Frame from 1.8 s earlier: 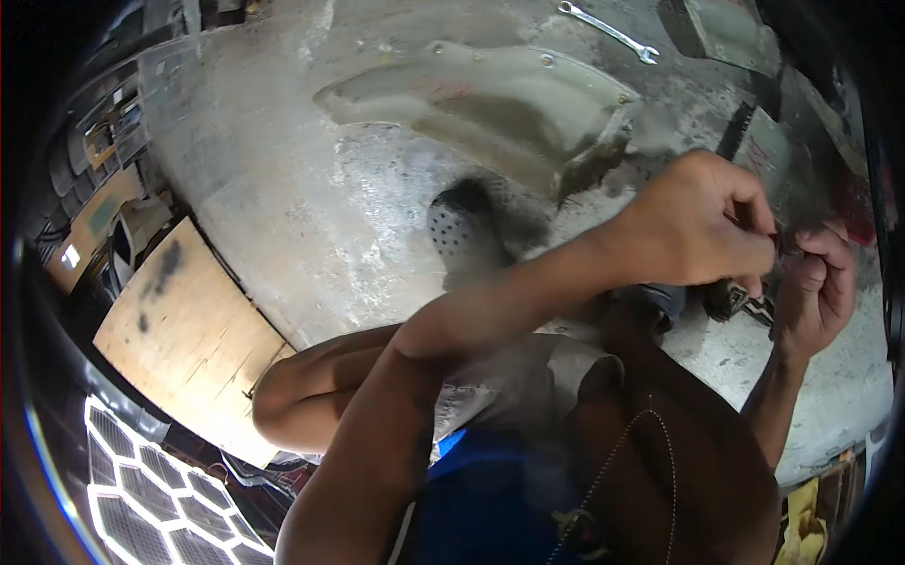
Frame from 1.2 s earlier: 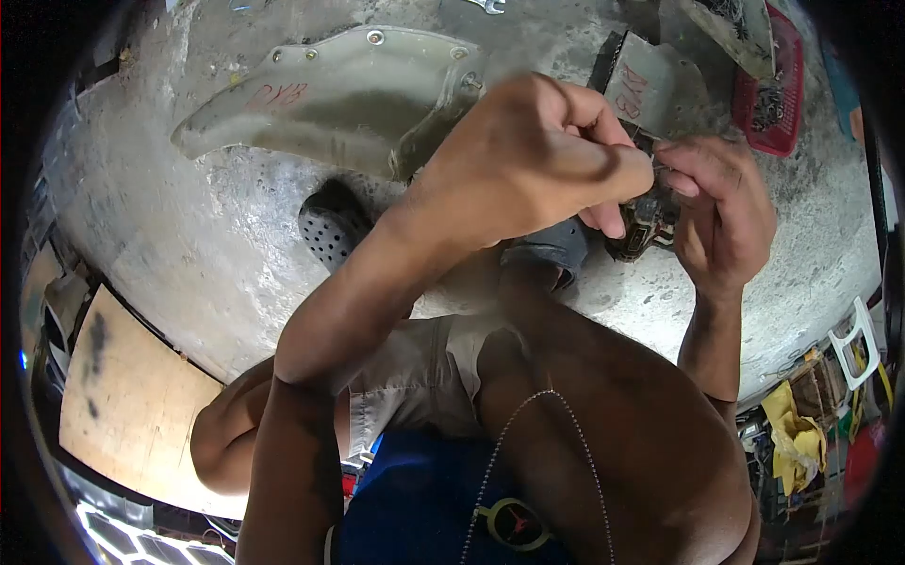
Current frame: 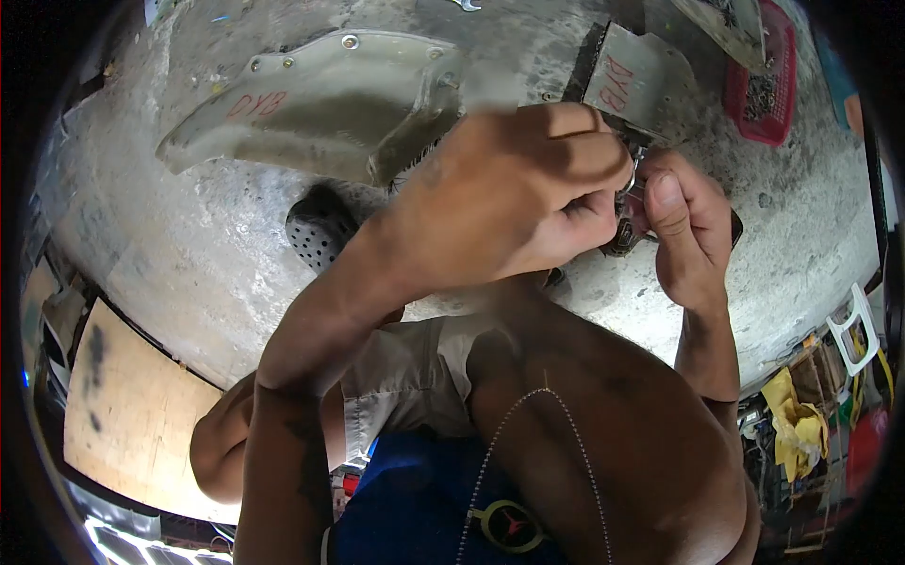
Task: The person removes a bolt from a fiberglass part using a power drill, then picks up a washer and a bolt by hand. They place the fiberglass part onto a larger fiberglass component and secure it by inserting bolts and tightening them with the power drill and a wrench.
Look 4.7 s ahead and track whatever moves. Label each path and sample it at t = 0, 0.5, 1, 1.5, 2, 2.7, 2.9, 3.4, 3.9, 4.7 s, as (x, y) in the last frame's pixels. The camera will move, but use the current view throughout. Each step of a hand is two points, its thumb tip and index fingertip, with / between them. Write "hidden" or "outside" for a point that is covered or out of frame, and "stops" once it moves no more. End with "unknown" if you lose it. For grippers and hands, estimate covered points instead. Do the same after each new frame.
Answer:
curved grey fiberglass panel marked DYB: (318, 106) (318, 106) (320, 110) (315, 89) (308, 89) (325, 105) (322, 114) (317, 118) (315, 113) (285, 105)
cream and black cordless power drill: (625, 226) (625, 226) (646, 215) (675, 226) (569, 146) (528, 146) (521, 148) (515, 151) (550, 146) (446, 84)
left hand: (588, 182)/(600, 175) (591, 226)/(640, 215) (323, 61)/(331, 24) (279, 123)/(316, 105) (384, 182)/(360, 156) (397, 182)/(372, 167) (393, 181)/(374, 169) (396, 179)/(373, 169) (393, 174)/(359, 159) (345, 125)/(316, 101)
right hand: (650, 178)/(640, 208) (647, 154)/(671, 223) (691, 218)/(689, 188) (665, 253)/(673, 214) (567, 181)/(565, 181) (538, 160)/(513, 167) (537, 160)/(513, 164) (538, 162)/(515, 164) (574, 156)/(522, 154) (486, 86)/(444, 102)

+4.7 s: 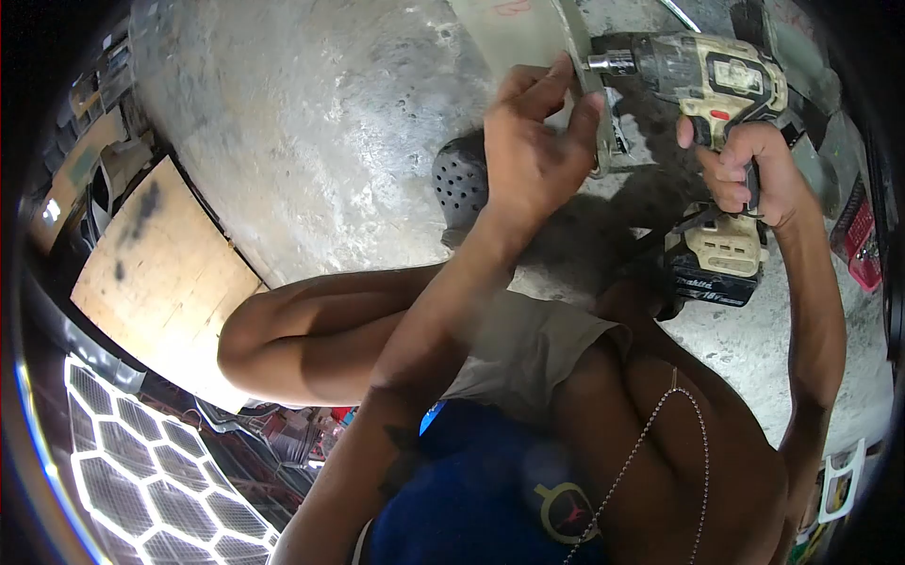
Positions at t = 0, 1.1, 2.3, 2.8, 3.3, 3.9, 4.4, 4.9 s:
curved grey fiberglass panel marked DYB: (534, 45) (549, 65) (528, 41) (524, 41) (523, 40) (536, 32) (532, 33) (527, 33)
cream and black cordless power drill: (721, 138) (769, 256) (720, 133) (719, 128) (752, 164) (727, 78) (715, 61) (695, 52)
left hand: (592, 101)/(567, 60) (674, 198)/(666, 181) (597, 91)/(562, 53) (598, 90)/(564, 51) (600, 92)/(558, 58) (571, 29)/outside (571, 26)/outside (577, 30)/outside
right hand: (732, 150)/(686, 136) (739, 279)/(744, 237) (730, 153)/(702, 141) (730, 147)/(706, 142) (741, 169)/(710, 147) (721, 74)/(674, 54) (715, 60)/(666, 44) (695, 51)/(672, 46)

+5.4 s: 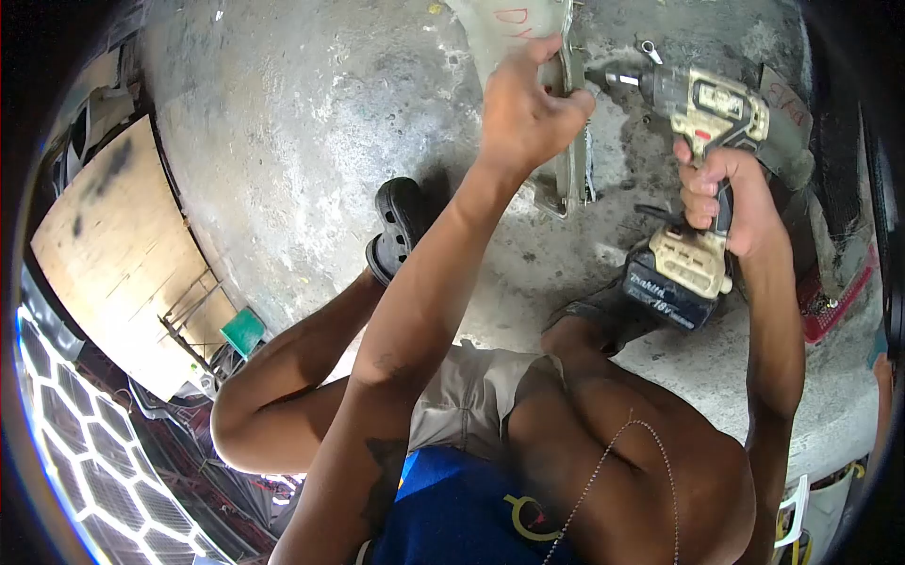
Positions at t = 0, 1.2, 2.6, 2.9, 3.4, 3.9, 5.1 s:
cream and black cordless power drill: (707, 167) (668, 161) (661, 167) (664, 165) (667, 163) (677, 170) (678, 118)
silver combination wrench: (655, 58) (655, 58) outside (507, 68) (552, 96) (519, 81) (573, 39)
left hand: (581, 89)/(553, 41) (570, 101)/(543, 56) (533, 24)/(523, 15) (548, 54)/(538, 54) (571, 65)/(563, 67) (542, 56)/(540, 59) (588, 16)/(566, 6)
right hand: (705, 167)/(679, 148) (675, 162)/(641, 142) (662, 169)/(632, 145) (663, 168)/(632, 144) (663, 171)/(635, 146) (673, 178)/(648, 155) (684, 112)/(647, 88)

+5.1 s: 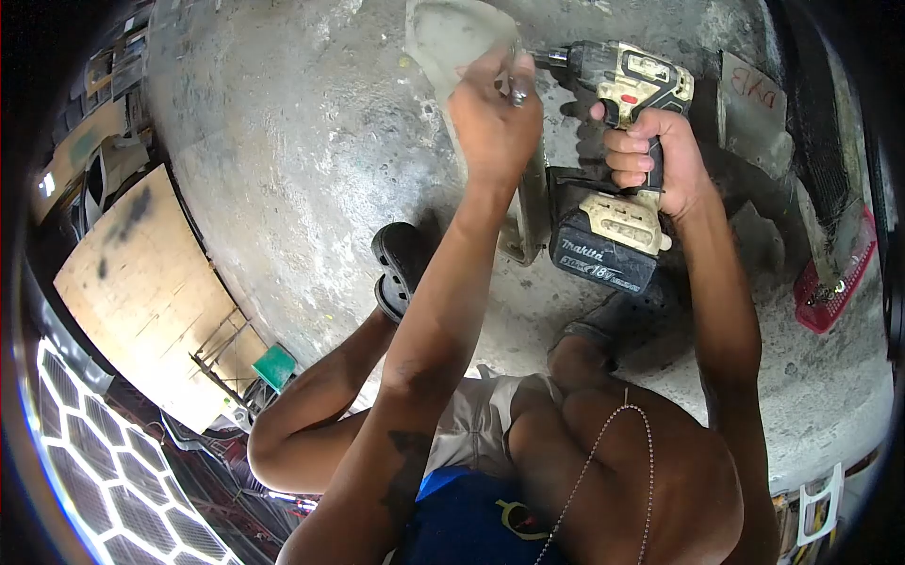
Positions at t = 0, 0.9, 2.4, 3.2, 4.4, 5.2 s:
curved grey fiberglass panel marked DYB: (492, 120) (489, 114) (486, 151) (485, 158) (496, 126) (503, 140)
cream and black cordless power drill: (633, 134) (638, 132) (631, 147) (610, 140) (637, 156) (721, 291)
silver combination wrench: (512, 82) (535, 83) (465, 105) (456, 110) (514, 99) (507, 84)
left hand: (526, 53)/(507, 45) (556, 64)/(521, 60) (491, 84)/(472, 73) (486, 82)/(476, 73) (535, 75)/(517, 71) (522, 55)/(520, 46)
right hand: (638, 127)/(598, 111) (641, 126)/(600, 110) (637, 150)/(588, 126) (614, 144)/(572, 125) (641, 154)/(620, 140) (693, 299)/(699, 262)

